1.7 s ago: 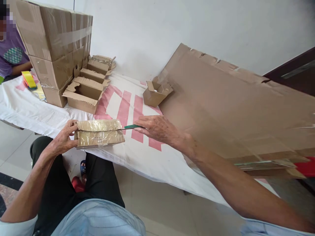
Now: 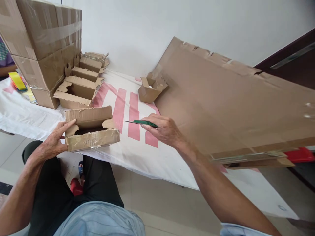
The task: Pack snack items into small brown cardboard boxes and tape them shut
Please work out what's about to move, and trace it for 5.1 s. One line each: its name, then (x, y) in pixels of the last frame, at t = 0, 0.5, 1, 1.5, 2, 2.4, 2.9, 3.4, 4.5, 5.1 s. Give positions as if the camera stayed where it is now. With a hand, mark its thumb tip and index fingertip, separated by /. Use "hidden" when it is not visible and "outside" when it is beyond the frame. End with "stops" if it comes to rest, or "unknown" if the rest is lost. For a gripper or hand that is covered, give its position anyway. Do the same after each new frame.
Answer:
small brown cardboard box: (92, 132) (96, 134) (95, 136) (95, 135) (96, 136) (97, 138) (95, 136) (95, 137) (95, 139) (96, 140)
green utility knife: (143, 123) (132, 140) (140, 149) stops
bunch of white Super Meal snack packets: hidden (95, 139) (95, 139) (95, 139) (95, 139) (95, 139) (95, 139) (85, 141) (89, 136) (98, 128)
left hand: (77, 142)/(78, 121) (80, 144)/(77, 117) (79, 148)/(78, 118) (82, 143)/(81, 123) (85, 131)/(86, 121) (83, 134)/(85, 125) (66, 128)/(73, 117) (83, 148)/(78, 124) stops
right hand: (142, 124)/(138, 125) (130, 140)/(128, 137) (108, 149)/(112, 137) (109, 145)/(110, 136) (96, 137)/(100, 141) (110, 132)/(111, 134) (111, 133)/(113, 136) (94, 142)/(97, 140) (96, 131)/(99, 135) (108, 118)/(111, 124)

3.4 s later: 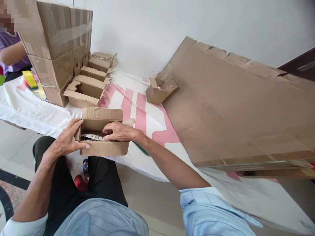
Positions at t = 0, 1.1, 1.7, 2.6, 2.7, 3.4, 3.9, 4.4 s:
small brown cardboard box: (102, 134) (103, 136) (103, 137) (120, 138) stops
bunch of white Super Meal snack packets: (94, 137) (97, 133) (109, 124) (116, 117) (116, 123) (111, 111) (117, 111) (115, 86)
left hand: (90, 145)/(85, 121) (91, 146)/(85, 120) (91, 144)/(85, 119) (102, 120)/(92, 86) (107, 125)/(104, 98) (100, 104)/(95, 104) (105, 109)/(101, 105) (106, 99)/(97, 98)
right hand: (101, 140)/(103, 137) (103, 129)/(105, 133) (116, 116)/(119, 122) (122, 104)/(119, 111) (115, 112)/(113, 115) (122, 112)/(112, 116) (120, 101)/(121, 104) (119, 109)/(111, 110)

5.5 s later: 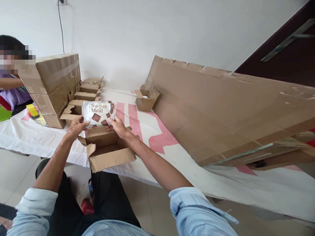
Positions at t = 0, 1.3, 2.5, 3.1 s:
bunch of white Super Meal snack packets: (98, 113) (98, 106) (102, 109) (139, 99)
left hand: (93, 123)/(90, 119) (92, 116)/(88, 112) (95, 118)/(90, 111) (84, 127)/(80, 127)

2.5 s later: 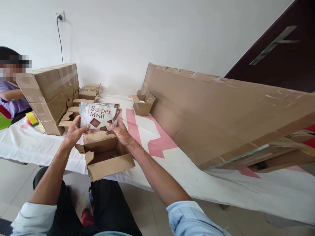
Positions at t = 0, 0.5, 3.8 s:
bunch of white Super Meal snack packets: (99, 116) (134, 105) (113, 129)
left hand: (93, 125)/(88, 118) (83, 134)/(79, 134) (95, 139)/(94, 136)
right hand: (105, 123)/(105, 119) (135, 116)/(133, 116) (116, 137)/(116, 135)

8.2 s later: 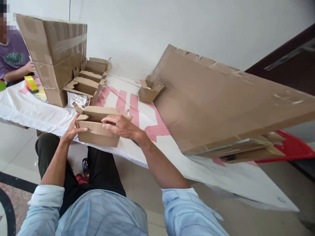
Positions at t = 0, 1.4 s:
right hand: (102, 126)/(99, 126) (124, 119)/(121, 112)

